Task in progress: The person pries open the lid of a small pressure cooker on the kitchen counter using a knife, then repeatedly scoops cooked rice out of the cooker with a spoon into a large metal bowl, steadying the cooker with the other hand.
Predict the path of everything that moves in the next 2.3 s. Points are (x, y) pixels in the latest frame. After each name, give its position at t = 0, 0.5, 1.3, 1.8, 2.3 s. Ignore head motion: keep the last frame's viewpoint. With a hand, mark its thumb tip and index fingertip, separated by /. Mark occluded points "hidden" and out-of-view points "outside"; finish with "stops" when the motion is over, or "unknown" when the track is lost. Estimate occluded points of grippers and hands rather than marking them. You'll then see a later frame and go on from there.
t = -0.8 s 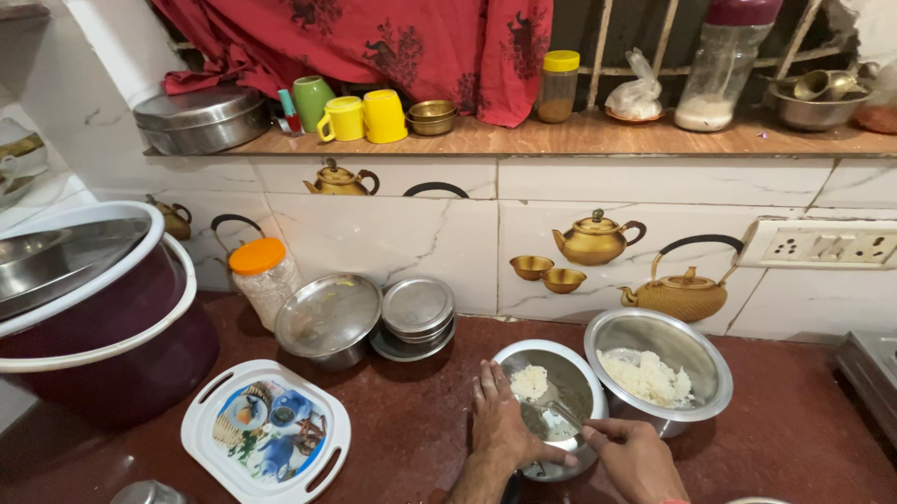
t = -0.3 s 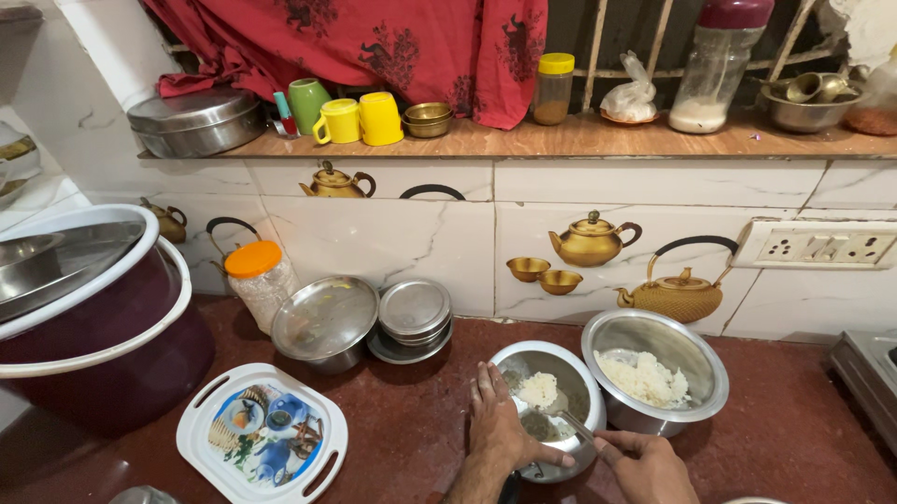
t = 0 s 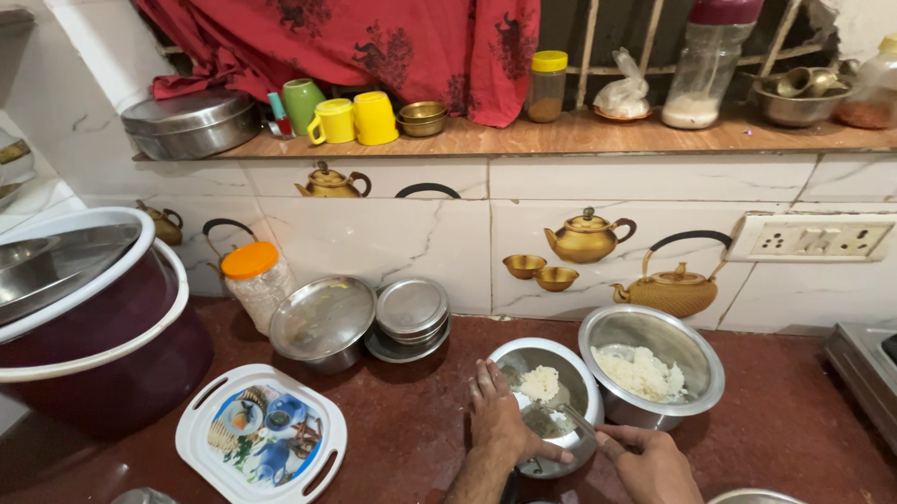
metal serving spoon: (572, 413) (608, 406) (695, 372) (683, 363) (584, 406)
right hand: (600, 437)/(602, 428) (641, 439)/(640, 431) (728, 410)/(717, 385) (719, 390)/(719, 379) (616, 424)/(614, 415)

